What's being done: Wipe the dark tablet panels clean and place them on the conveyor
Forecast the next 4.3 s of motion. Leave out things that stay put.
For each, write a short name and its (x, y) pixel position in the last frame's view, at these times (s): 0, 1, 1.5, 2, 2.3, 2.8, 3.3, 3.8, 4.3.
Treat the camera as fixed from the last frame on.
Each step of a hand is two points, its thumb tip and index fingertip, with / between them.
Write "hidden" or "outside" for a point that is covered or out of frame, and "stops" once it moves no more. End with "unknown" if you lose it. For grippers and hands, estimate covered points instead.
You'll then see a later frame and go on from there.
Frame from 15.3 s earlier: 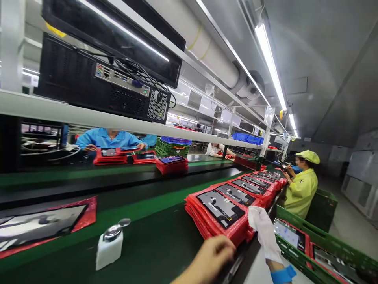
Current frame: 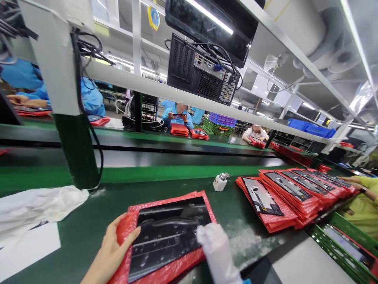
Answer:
white wiping cloth: (202, 234) (176, 243) (158, 250) (156, 203) (187, 197) (158, 218) (172, 218) (219, 211) (167, 210)
dark tablet panel: (170, 235) (167, 227) (165, 221) (159, 229) (156, 229) (159, 226) (158, 223) (164, 159) (121, 166)
red bubble-wrap sleeve: (165, 238) (154, 238) (165, 238) (165, 232) (160, 239) (165, 235) (162, 234) (166, 166) (124, 171)
left hand: (135, 223)/(127, 215) (139, 212)/(135, 208) (132, 212)/(138, 210) (131, 222)/(130, 210) (130, 222)/(129, 207) (132, 219)/(132, 207) (134, 217)/(132, 204) (148, 149)/(149, 150) (141, 172)/(138, 168)

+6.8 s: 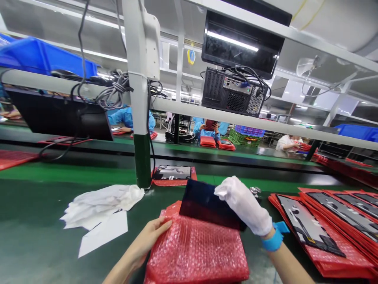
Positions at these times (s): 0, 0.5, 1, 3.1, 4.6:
white wiping cloth: (221, 190) (208, 260) (195, 207) (235, 211) (178, 263)
dark tablet panel: (211, 205) (198, 232) (195, 234) (197, 171) (168, 172)
dark tablet panel: hidden hidden hidden (205, 220) (213, 237)
red bubble-wrap sleeve: (198, 247) (200, 243) (199, 242) (198, 174) (170, 174)
red bubble-wrap sleeve: hidden hidden hidden (199, 214) (202, 240)
left hand: (177, 222)/(179, 224) (173, 222)/(177, 216) (169, 226)/(165, 220) (188, 157)/(186, 156) (186, 220)/(177, 206)
right hand: (223, 190)/(218, 198) (203, 253)/(201, 258) (195, 208)/(189, 205) (235, 211)/(235, 215) (184, 256)/(182, 258)

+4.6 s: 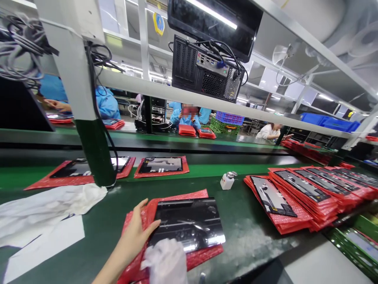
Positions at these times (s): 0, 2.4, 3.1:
white wiping cloth: (152, 256) (187, 206) (170, 209)
dark tablet panel: (188, 225) (171, 235) (173, 236)
red bubble-wrap sleeve: (176, 230) (177, 239) (178, 238)
left hand: (158, 214)/(148, 201) (139, 224)/(146, 215) (140, 231)/(146, 217)
right hand: (159, 249)/(157, 251) (181, 214)/(177, 199) (173, 210)/(173, 205)

